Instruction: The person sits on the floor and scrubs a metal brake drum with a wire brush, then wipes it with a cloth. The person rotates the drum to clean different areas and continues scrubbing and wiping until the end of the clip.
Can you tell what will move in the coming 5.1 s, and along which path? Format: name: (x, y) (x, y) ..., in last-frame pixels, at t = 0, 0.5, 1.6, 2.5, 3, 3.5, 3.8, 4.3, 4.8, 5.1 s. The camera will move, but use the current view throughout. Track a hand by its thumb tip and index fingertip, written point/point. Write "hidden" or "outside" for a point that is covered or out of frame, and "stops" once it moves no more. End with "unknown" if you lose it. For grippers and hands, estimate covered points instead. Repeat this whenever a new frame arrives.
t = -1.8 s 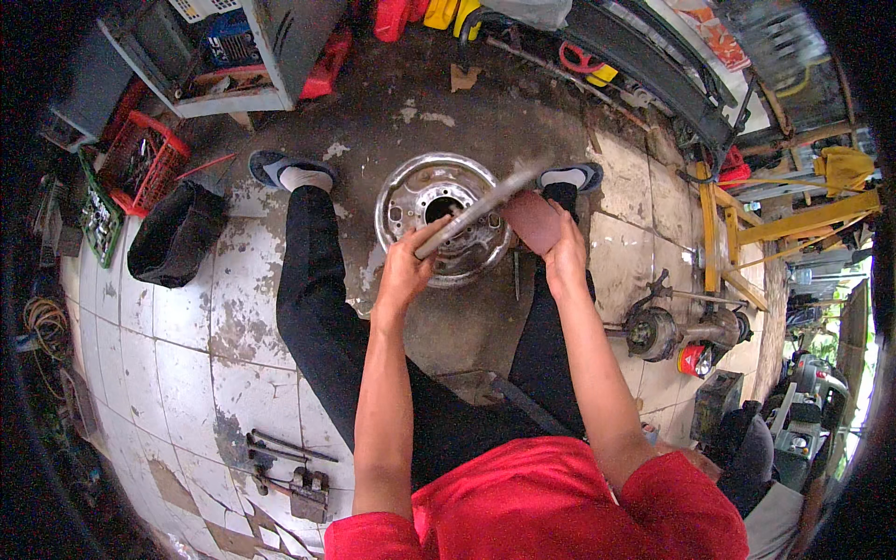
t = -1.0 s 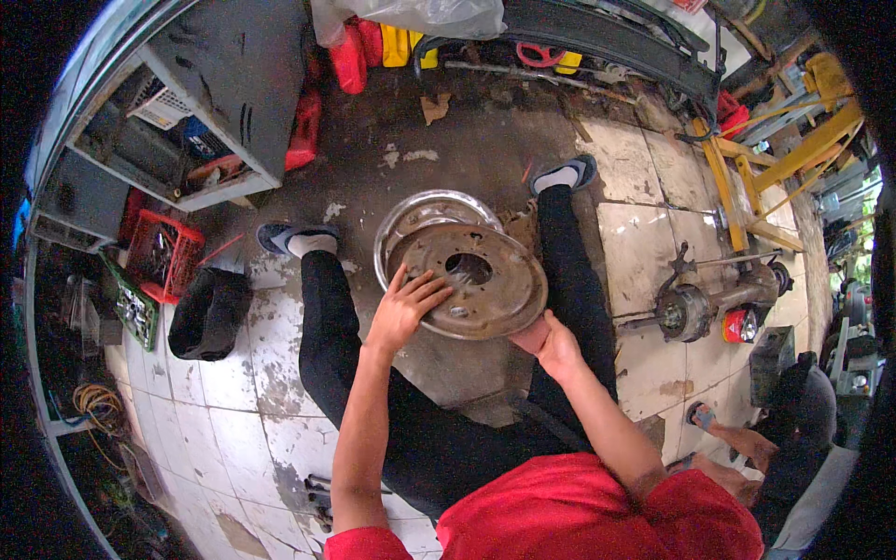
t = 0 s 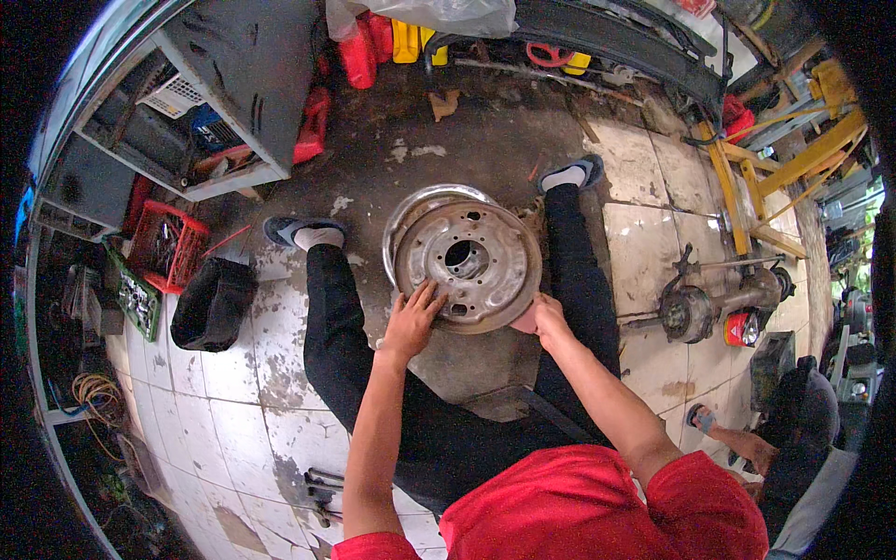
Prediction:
reddish-brown sandpaper piece: (525, 321) (526, 319) (519, 334) (523, 305) (493, 301) hidden hidden hidden hidden hidden
left hand: (426, 321)/(445, 292) (407, 285)/(394, 284) (395, 274)/(395, 285) (406, 288)/(383, 284) (406, 296)/(386, 297) (412, 292)/(389, 292) (412, 292)/(390, 290) (433, 304)/(384, 290) stops
right hand: (534, 291)/(522, 294) (536, 291)/(528, 295) (529, 304)/(522, 308) (541, 282)/(530, 286) (499, 309)/(487, 295) (466, 338)/(456, 313) (471, 324)/(462, 301) (468, 322)/(458, 299) (478, 306)/(472, 281) (468, 328)/(461, 304)

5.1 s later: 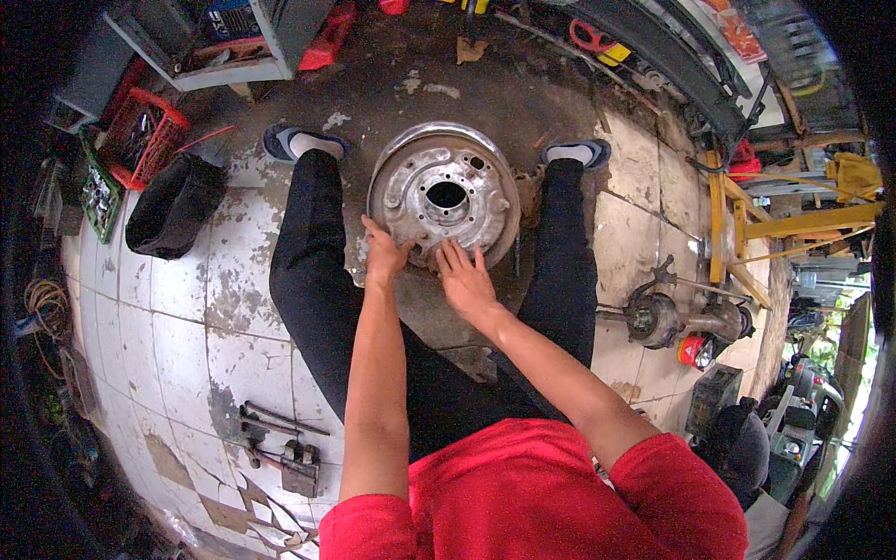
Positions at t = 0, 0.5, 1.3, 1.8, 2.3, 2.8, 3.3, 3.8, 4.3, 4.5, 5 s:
reddish-brown sandpaper piece: hidden (432, 264) (437, 236) (435, 230) (435, 235) (443, 235) hidden hidden hidden hidden hidden
right hand: (443, 276)/(441, 249) (445, 278)/(443, 251) (442, 252)/(441, 226) (441, 248)/(436, 222) (445, 255)/(440, 229) (454, 252)/(448, 225) (491, 244)/(489, 218) (474, 264)/(472, 235) (456, 278)/(447, 249) (456, 269)/(452, 239) (453, 275)/(445, 246)

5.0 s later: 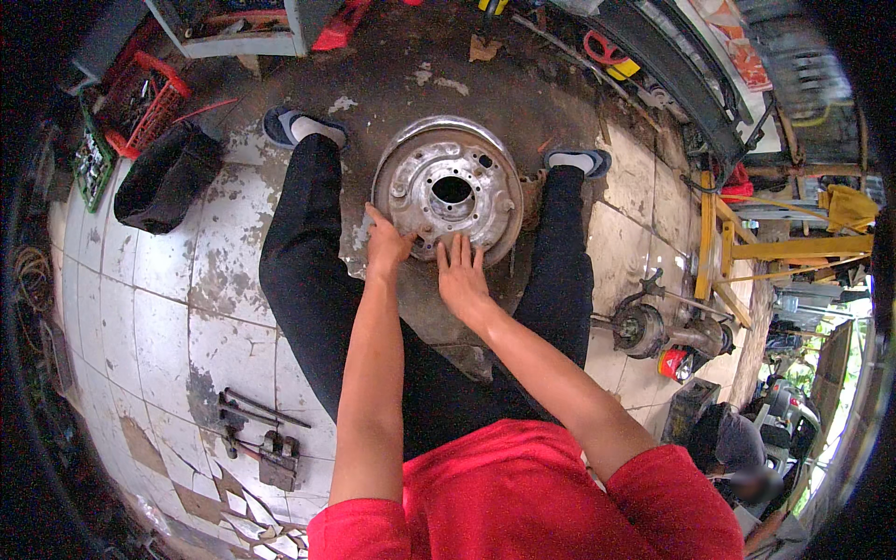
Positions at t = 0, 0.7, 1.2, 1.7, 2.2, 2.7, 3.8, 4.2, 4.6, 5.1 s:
round metal brake backing plate: (448, 199) (446, 199) (446, 200) (446, 200) (447, 198) (448, 199) (446, 203) (425, 197) (449, 199) (444, 198)

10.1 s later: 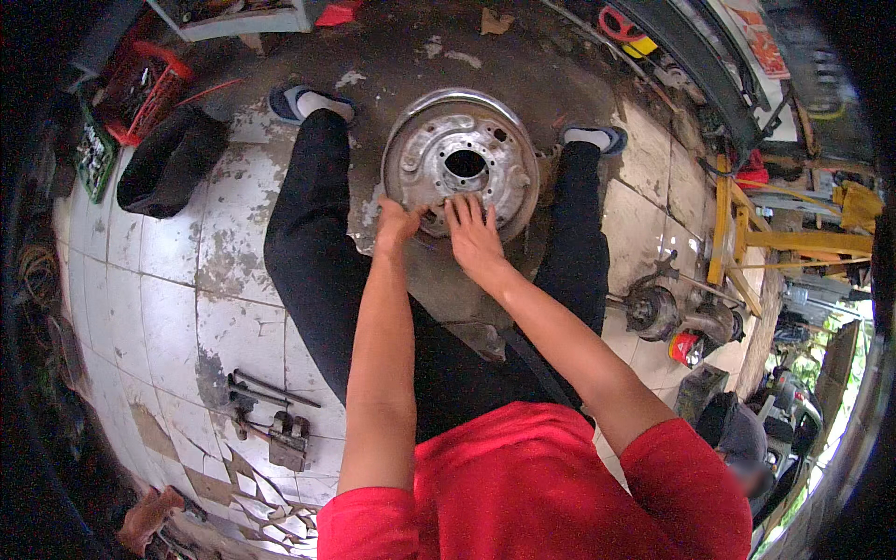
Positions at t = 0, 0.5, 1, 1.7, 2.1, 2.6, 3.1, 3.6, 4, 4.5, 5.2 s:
right hand: (456, 232)/(450, 202) (458, 237)/(457, 208) (457, 246)/(451, 218) (460, 236)/(453, 206) (472, 233)/(467, 201) (469, 237)/(468, 211) (457, 247)/(452, 219) (474, 236)/(471, 209) (469, 238)/(471, 210) (459, 243)/(454, 212) (456, 252)/(450, 222)

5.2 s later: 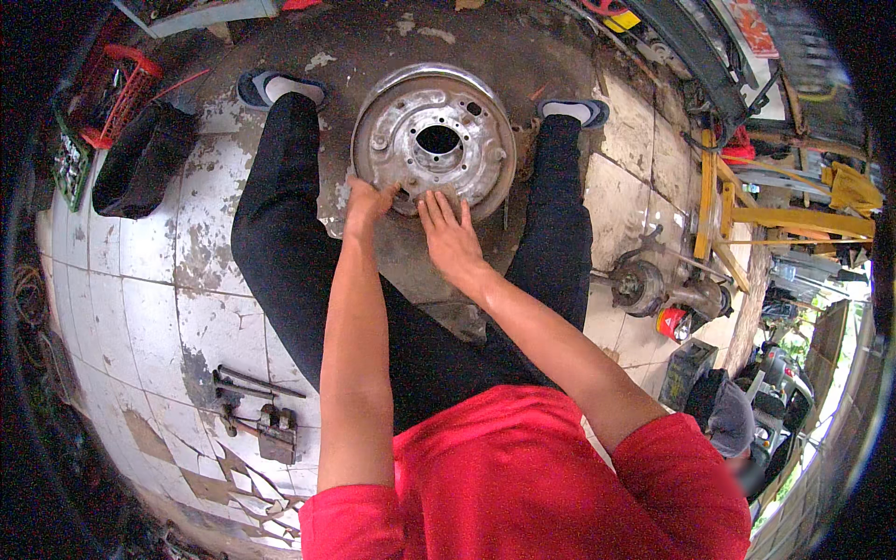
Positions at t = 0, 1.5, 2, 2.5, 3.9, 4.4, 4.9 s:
right hand: (432, 230)/(424, 200) (434, 214)/(428, 185) (433, 210)/(429, 180) (431, 209)/(429, 179) (435, 216)/(428, 180) (430, 222)/(423, 190) (440, 214)/(430, 179)

